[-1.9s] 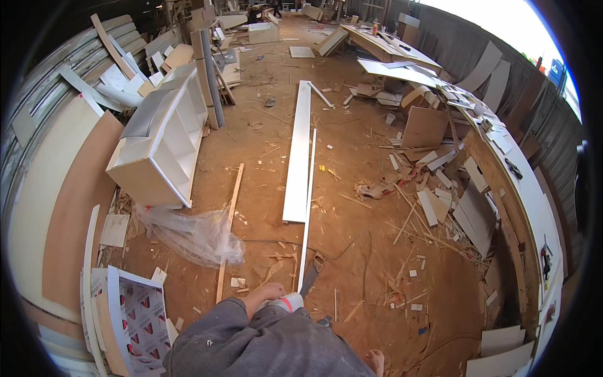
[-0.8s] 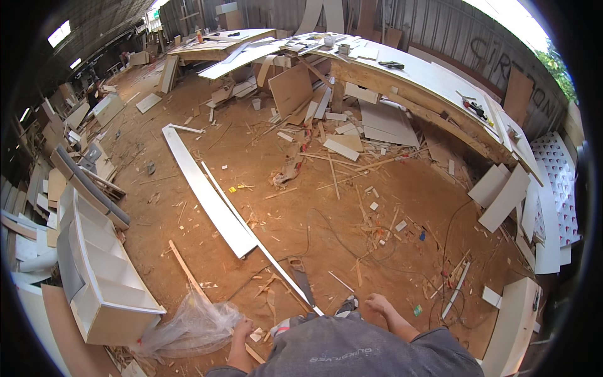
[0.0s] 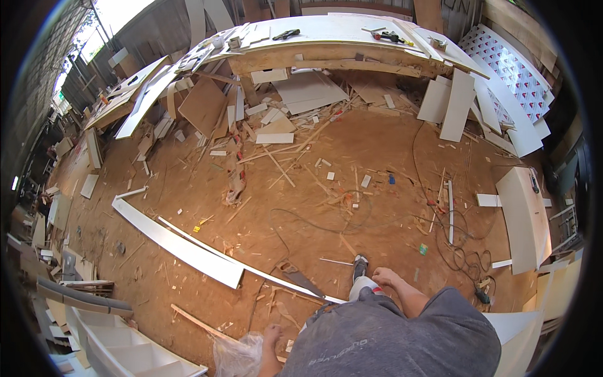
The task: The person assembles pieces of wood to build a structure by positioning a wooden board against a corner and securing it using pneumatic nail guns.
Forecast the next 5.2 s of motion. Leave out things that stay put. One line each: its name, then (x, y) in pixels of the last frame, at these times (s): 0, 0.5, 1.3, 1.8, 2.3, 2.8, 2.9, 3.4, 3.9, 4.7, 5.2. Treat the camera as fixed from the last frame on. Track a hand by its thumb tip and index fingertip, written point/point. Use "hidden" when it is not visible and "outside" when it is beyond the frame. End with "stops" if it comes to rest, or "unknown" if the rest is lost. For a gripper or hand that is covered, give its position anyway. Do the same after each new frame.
long light plywood board: hidden hidden hidden (246, 36) (246, 36) (246, 36) (246, 36) (247, 32) (261, 22) (290, 23) (343, 31)
left hand: (279, 325)/(282, 327) (299, 263)/(301, 265) (274, 126)/(273, 131) (273, 88)/(266, 91) (258, 57)/(248, 60) (251, 48)/(241, 49) (251, 48)/(242, 48) (247, 48)/(239, 47) (265, 26)/(266, 31) (283, 26)/(289, 28) (326, 23)/(326, 24)
right hand: (373, 279)/(374, 278) (384, 210)/(383, 210) (377, 178)/(376, 183) (355, 121)/(355, 124) (347, 78)/(346, 80) (360, 90)/(361, 92) (358, 92)/(360, 94) (323, 60)/(325, 64) (321, 60)/(323, 64) (306, 21)/(307, 22) (368, 25)/(369, 26)

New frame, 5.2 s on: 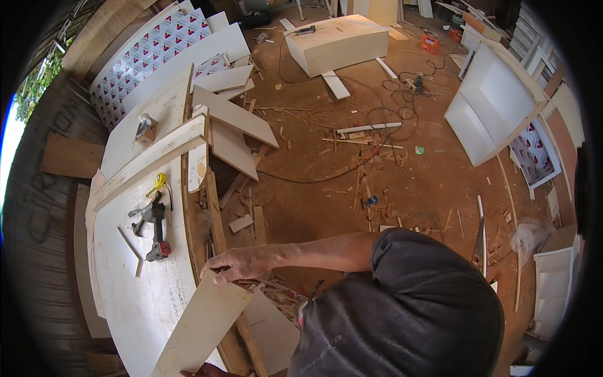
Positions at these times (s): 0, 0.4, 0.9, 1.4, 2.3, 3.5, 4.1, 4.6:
long light plywood board: (195, 332) (195, 192) (276, 73) (314, 57) (338, 39) (336, 50) (334, 49) (346, 44)
left hand: (184, 368)/(181, 364) (177, 198)/(179, 186) (301, 63)/(305, 65) (322, 47)/(323, 51) (335, 34)/(338, 39) (330, 35)/(331, 38) (335, 37)/(338, 41) (339, 38)/(343, 43)
right hand: (216, 282)/(204, 275) (319, 136)/(316, 139) (414, 118)/(412, 123) (417, 104)/(416, 110) (409, 46)/(411, 50) (364, 28)/(363, 26) (368, 26)/(368, 23) (376, 29)/(380, 30)

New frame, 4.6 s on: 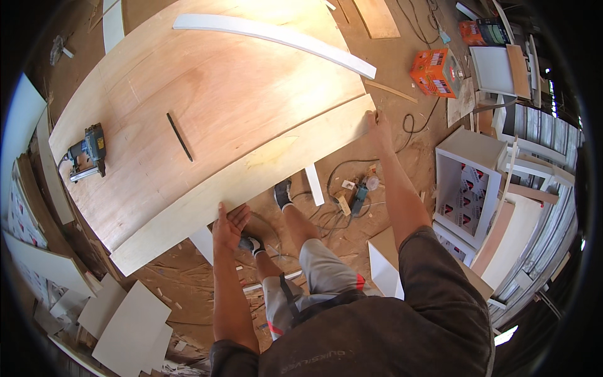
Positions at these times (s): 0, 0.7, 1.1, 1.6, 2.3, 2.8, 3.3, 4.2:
long light plywood board: (240, 179) (248, 170) (178, 293) stops
left hand: (219, 202)/(233, 201) (220, 204)/(231, 212) (212, 298)/(215, 294) (229, 376)/(233, 372) (262, 358)/(267, 351) (266, 376)/(269, 372) (265, 374)/(267, 372) outside
right hand: (370, 111)/(377, 110) (369, 111)/(373, 109) (361, 223)/(362, 219) (272, 258)/(270, 246) (193, 322)/(193, 314) (183, 362)/(181, 356) (195, 368)/(192, 362) outside

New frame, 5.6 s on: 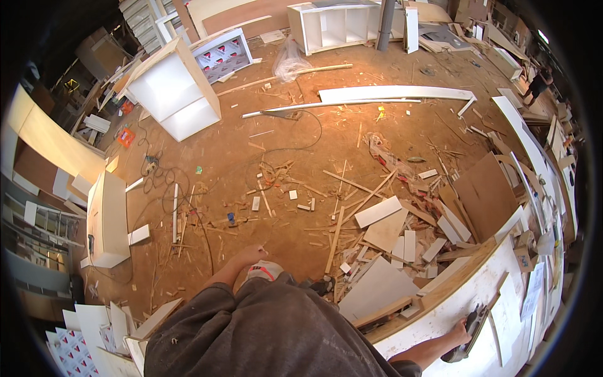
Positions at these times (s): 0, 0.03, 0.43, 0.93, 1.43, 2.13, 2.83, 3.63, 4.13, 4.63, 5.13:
grey pneumatic nail gun: (468, 334) (469, 332) (469, 326) (378, 269) (250, 196) (159, 190) (105, 217) (75, 234) (74, 258) (85, 254) (93, 256)
left hand: (268, 255)/(264, 256) (268, 254)/(264, 255) (268, 244)/(263, 249) (216, 245)/(214, 246) (174, 260)/(178, 265) (182, 279)/(183, 279) (115, 292)/(119, 293) (81, 266)/(84, 267) (76, 260)/(78, 261) (83, 255)/(85, 255) (89, 257)/(92, 258)
right hand: (471, 332)/(471, 325) (471, 333)/(471, 326) (476, 317)/(474, 311) (391, 240)/(386, 240) (262, 186)/(264, 192) (163, 186)/(167, 189) (145, 230)/(150, 229) (77, 238)/(79, 234) (76, 254)/(79, 253) (90, 248)/(91, 247) (86, 253)/(86, 251)

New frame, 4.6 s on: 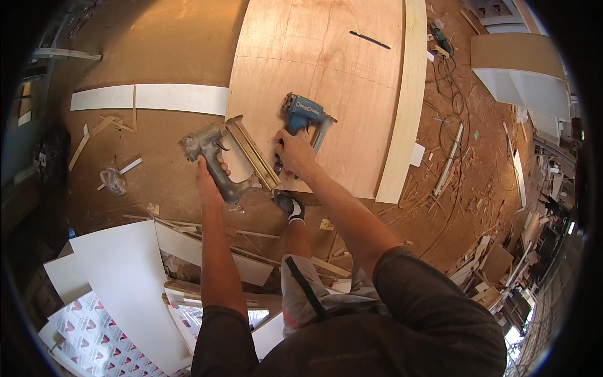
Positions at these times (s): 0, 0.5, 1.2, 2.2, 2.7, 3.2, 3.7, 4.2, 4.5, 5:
grey pneumatic nail gun: (224, 158) (243, 152) stops
blue pneumatic staple gun: (304, 121) (368, 178) (484, 256) hidden hidden hidden hidden (536, 336) (465, 213) (323, 95)
black air hose: (450, 212) (450, 212) (530, 278) (504, 350) (509, 339) (506, 345) (498, 353) (440, 337) (432, 283) (382, 250)
left hand: (198, 157)/(215, 158) (222, 154)/(225, 156) (482, 225)/(468, 235) unknown
right hand: (279, 145)/(279, 138) (339, 212)/(341, 202) (462, 305)/(471, 283) outside/(500, 370) (493, 371)/(488, 369) outside/(496, 375) outside (487, 349)/(478, 346) (417, 321)/(413, 317) (387, 324)/(383, 327)

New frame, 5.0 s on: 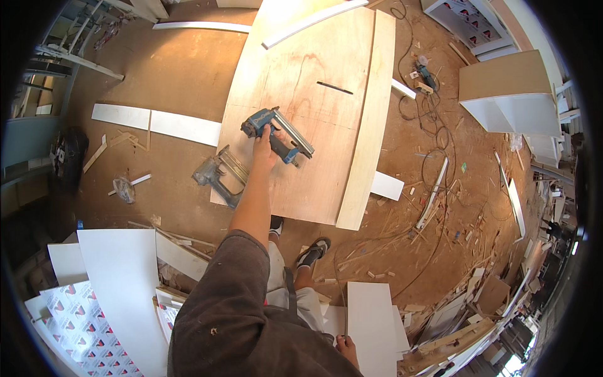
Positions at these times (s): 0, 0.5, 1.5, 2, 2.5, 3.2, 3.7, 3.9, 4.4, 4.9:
grey pneumatic nail gun: (220, 175) (208, 175) (303, 242) (520, 347) hidden (545, 316) (549, 272) (546, 264) (532, 194) (520, 109)
blue pneumatic staple gun: (276, 135) (260, 130) stops
black air hose: (337, 269) (381, 289) (419, 320) (445, 376) outside (492, 335) (516, 306) (512, 294) (512, 216) hidden
left hand: (261, 123)/(266, 128) (228, 178)/(214, 179) (274, 239)/(286, 237) (517, 338)/(512, 339) (524, 350)/(524, 348) (538, 310)/(538, 307) (535, 275)/(538, 267) (533, 271)/(540, 261) (499, 181)/(496, 163) (446, 91)/(430, 73)
right hand: (337, 335)/(335, 339) (337, 322)/(337, 324) (448, 314)/(452, 302) (479, 355)/(485, 340) (487, 361)/(489, 345) (514, 319)/(507, 312) (541, 282)/(543, 270) (543, 267)/(544, 258) (531, 188)/(529, 187) (517, 103)/(515, 104)

